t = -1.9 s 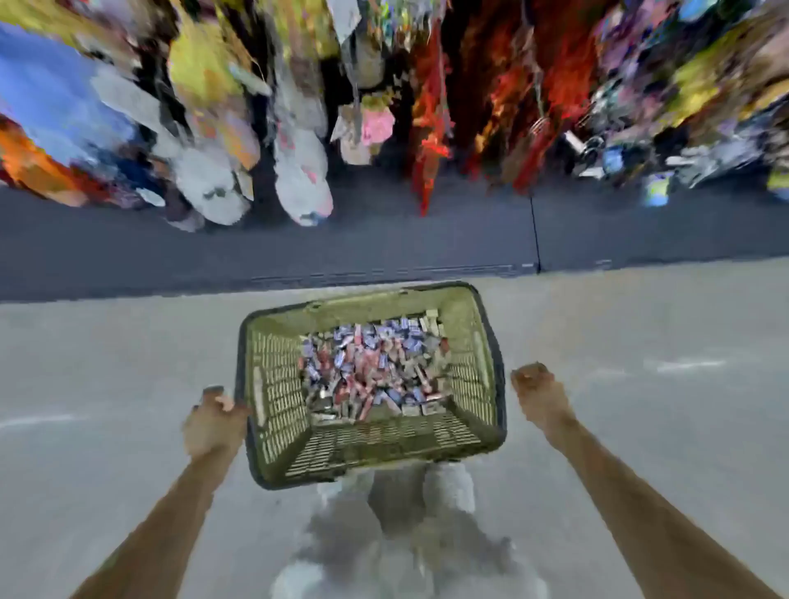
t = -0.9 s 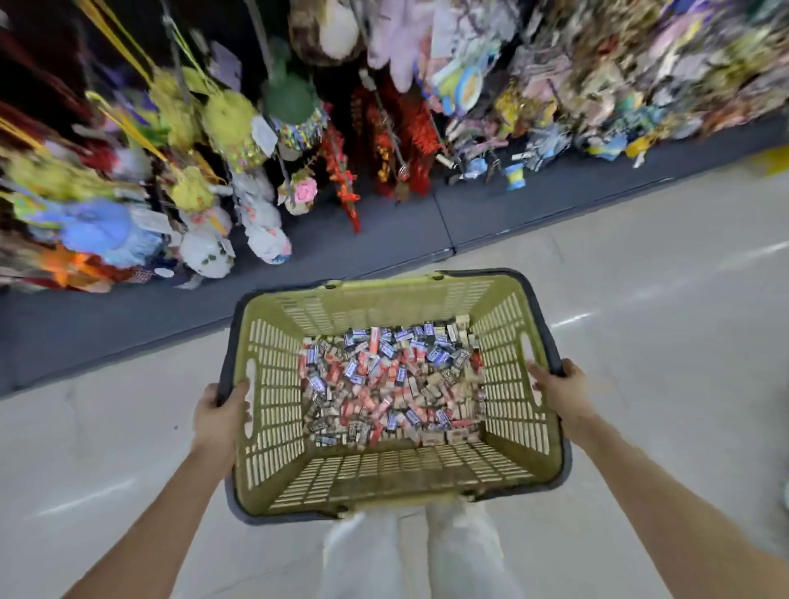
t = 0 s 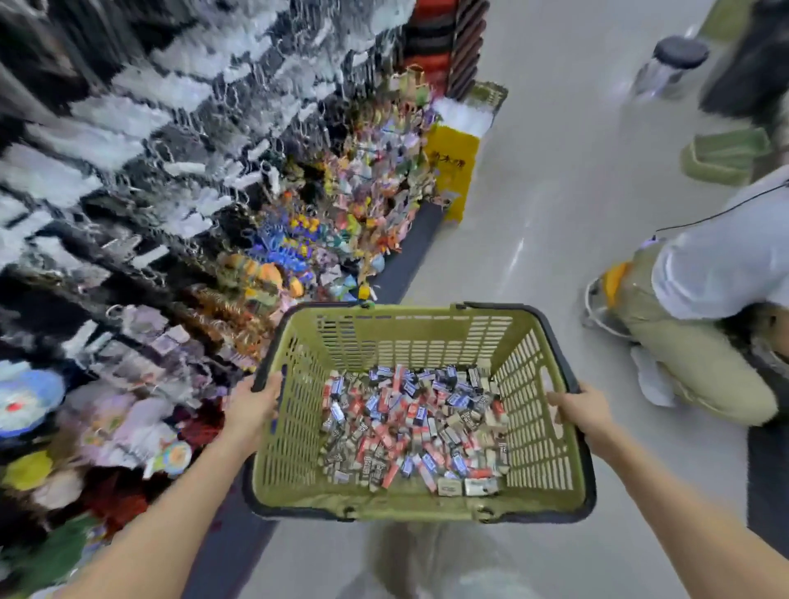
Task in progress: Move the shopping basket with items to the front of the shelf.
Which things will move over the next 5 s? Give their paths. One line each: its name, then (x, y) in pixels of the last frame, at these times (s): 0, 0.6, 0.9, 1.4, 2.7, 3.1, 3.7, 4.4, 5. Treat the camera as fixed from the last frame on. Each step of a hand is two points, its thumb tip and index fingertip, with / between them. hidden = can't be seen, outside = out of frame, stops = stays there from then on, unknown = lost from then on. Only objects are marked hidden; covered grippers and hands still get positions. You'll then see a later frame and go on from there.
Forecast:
green shopping basket: (417, 414) (490, 190) (526, 117) (611, 52) outside outside outside outside outside
left hand: (277, 369)/(269, 378) (404, 131)/(398, 140) (460, 57)/(452, 71) outside/(547, 8) outside outside outside outside outside
right hand: (544, 398)/(552, 399) (595, 204)/(600, 203) (624, 136)/(627, 133) (697, 64)/(702, 67) outside outside outside outside outside

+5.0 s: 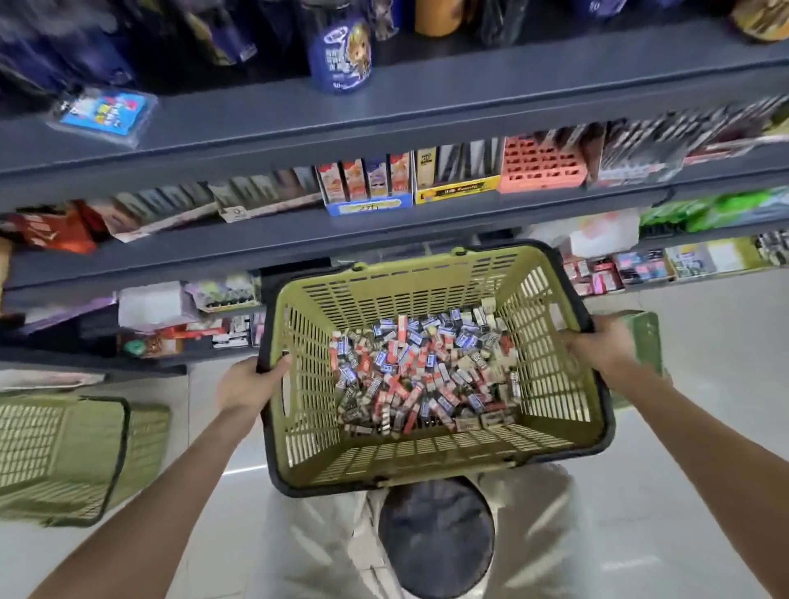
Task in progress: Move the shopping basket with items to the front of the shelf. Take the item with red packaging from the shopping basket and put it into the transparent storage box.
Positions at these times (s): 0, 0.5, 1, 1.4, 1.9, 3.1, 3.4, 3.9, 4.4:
green shopping basket: (429, 368) (420, 367) (414, 373) (413, 368) (419, 368) (424, 376) stops
left hand: (290, 352)/(281, 368) (322, 354)/(311, 362) (325, 348)/(312, 352) (325, 347)/(306, 330) (330, 347)/(314, 331) (400, 355)/(389, 335) (405, 338)/(409, 340) (388, 333)/(392, 345) (388, 333)/(391, 343)
right hand: (559, 335)/(565, 337) (514, 352)/(519, 344) (502, 357)/(504, 354) (497, 345)/(504, 342) (432, 383)/(420, 363) (410, 370)/(408, 365) (406, 362)/(398, 348) (404, 372)/(426, 360) (409, 376)/(418, 355)

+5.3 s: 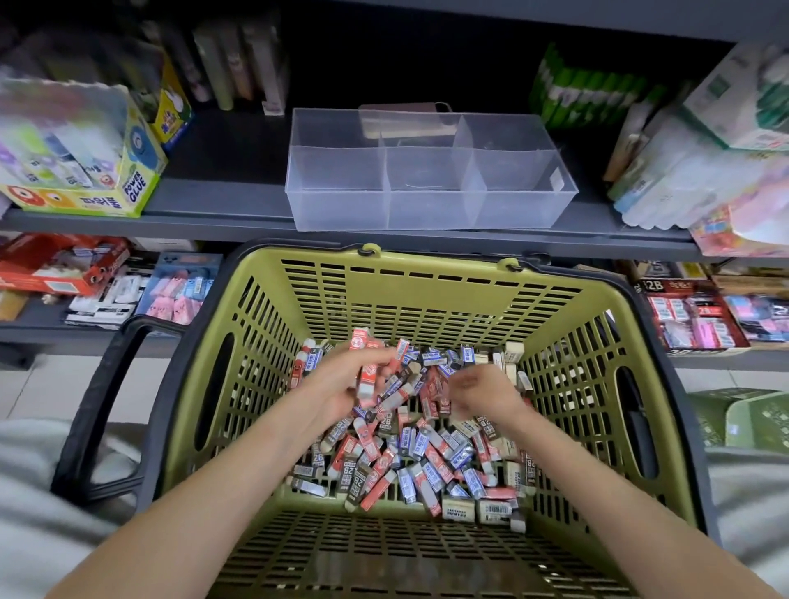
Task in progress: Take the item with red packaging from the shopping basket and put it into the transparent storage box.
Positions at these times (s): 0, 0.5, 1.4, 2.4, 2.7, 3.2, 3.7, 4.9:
red-wrapped eraser: hidden hidden (420, 324) (461, 149) (426, 177) (421, 181) hidden (419, 154)
red-wrapped eraser: hidden hidden (425, 291) (290, 172) (320, 168) (320, 163) (322, 151) (433, 187)
red-wrapped eraser: hidden hidden (391, 339) (267, 180) (296, 170) (295, 162) (297, 155) (320, 154)
red-wrapped eraser: hidden hidden (385, 281) (303, 158) (280, 124) (279, 113) (271, 101) (297, 104)
red-wrapped eraser: hidden hidden (373, 301) (239, 152) (271, 153) (272, 152) (269, 146) (289, 144)
left hand: (402, 359)/(394, 357) (397, 332)/(389, 328) (431, 318)/(415, 293) (285, 156)/(276, 152) (318, 152)/(316, 150) (322, 151)/(310, 138) (321, 137)/(308, 124) (339, 124)/(332, 132)
right hand: (447, 395)/(448, 380) (407, 406)/(438, 393) (416, 334)/(425, 312) (469, 140)/(481, 165) (416, 178)/(443, 181) (424, 198)/(429, 210) (325, 184)/(334, 169) (436, 179)/(439, 192)

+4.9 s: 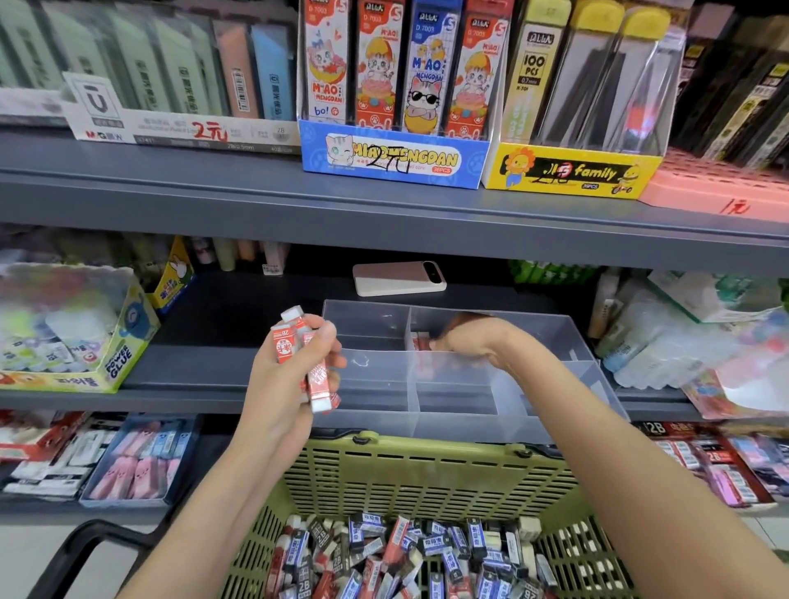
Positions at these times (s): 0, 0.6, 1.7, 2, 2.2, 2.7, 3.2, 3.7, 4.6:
red-wrapped eraser: (318, 380) (380, 374) (437, 346) stops
red-wrapped eraser: (297, 324) (337, 333) (338, 351) (344, 356) (359, 366) (422, 319) (451, 351) stops
red-wrapped eraser: hidden (361, 393) (353, 415) (350, 410) (350, 419) (349, 425) (348, 391) (349, 384) (461, 343)
red-wrapped eraser: (286, 346) (325, 354) (320, 379) (316, 379) (324, 382) (327, 384) (306, 377) stops
left hand: (337, 329)/(330, 327) (371, 330)/(370, 343) (366, 348)/(371, 349) (351, 343)/(372, 339) (356, 343)/(389, 352) (362, 344)/(395, 360) (330, 341)/(365, 338) (319, 334)/(364, 332) (333, 346)/(363, 345)
right hand: (429, 341)/(432, 350) (374, 382)/(373, 378) (459, 344)/(458, 341) (442, 318)/(441, 326) (374, 342)/(368, 335) (424, 304)/(422, 291) (457, 327)/(458, 338) (362, 393)/(379, 394) (456, 328)/(486, 349)

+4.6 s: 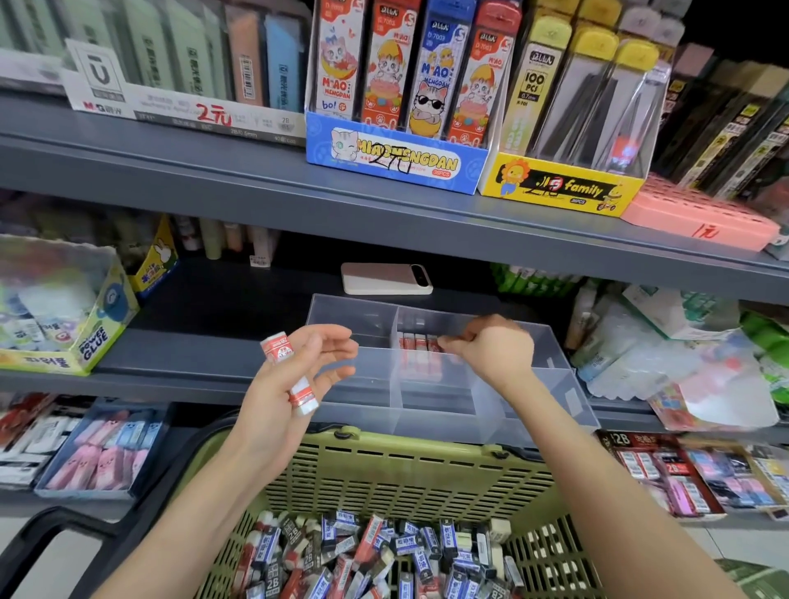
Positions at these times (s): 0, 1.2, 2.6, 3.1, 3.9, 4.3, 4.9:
red-wrapped eraser: (290, 373) (455, 339) (457, 354) stops
left hand: (322, 338)/(351, 340) (439, 323)/(454, 345) (411, 414)/(404, 398) (392, 409)/(384, 390) (361, 578)/(351, 550) (368, 591)/(349, 570) (336, 511)/(347, 539)
right hand: (441, 330)/(469, 352) (468, 363)/(483, 352) (464, 325)/(455, 329) (474, 366)/(468, 363) outside/(383, 595) (380, 565)/(390, 584) (353, 544)/(367, 570)

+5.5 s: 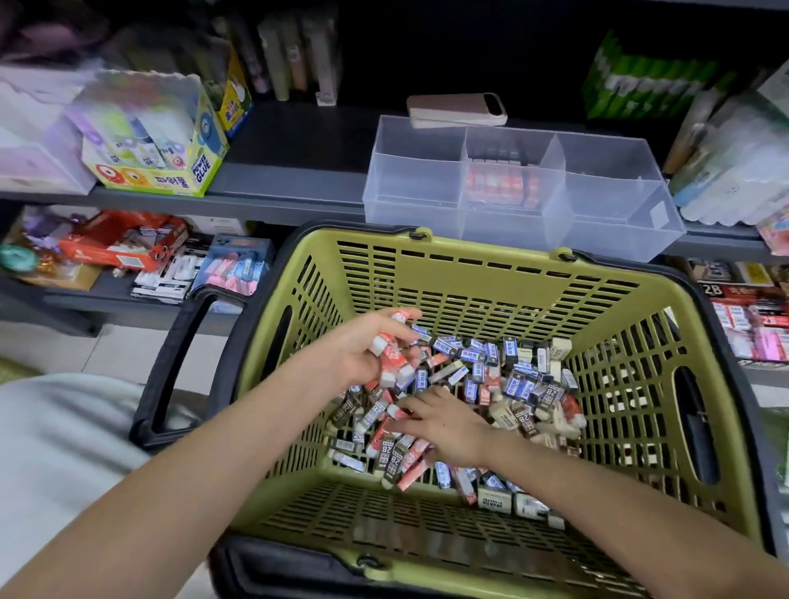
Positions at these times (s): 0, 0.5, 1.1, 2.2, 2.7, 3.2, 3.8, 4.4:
bunch of red-wrapped erasers: (394, 356) (370, 351) (403, 349) (372, 350) (371, 352) (385, 316) (388, 194) (367, 176)
red-wrapped eraser: hidden hidden hidden (424, 428) (422, 409) (436, 299) (537, 145) (470, 160)
left hand: (418, 345)/(427, 321) (405, 323)/(403, 316) (436, 326)/(439, 321) (410, 320)/(390, 325) (407, 329)/(391, 330) (427, 292)/(420, 298) (418, 152)/(409, 172) (390, 133)/(386, 155)
right hand: (426, 456)/(389, 421) (434, 430)/(427, 433) (429, 348)/(422, 337) (423, 432)/(413, 387) (419, 415)/(433, 409) (427, 319)/(418, 330) (531, 135)/(553, 124) (473, 151)/(470, 148)

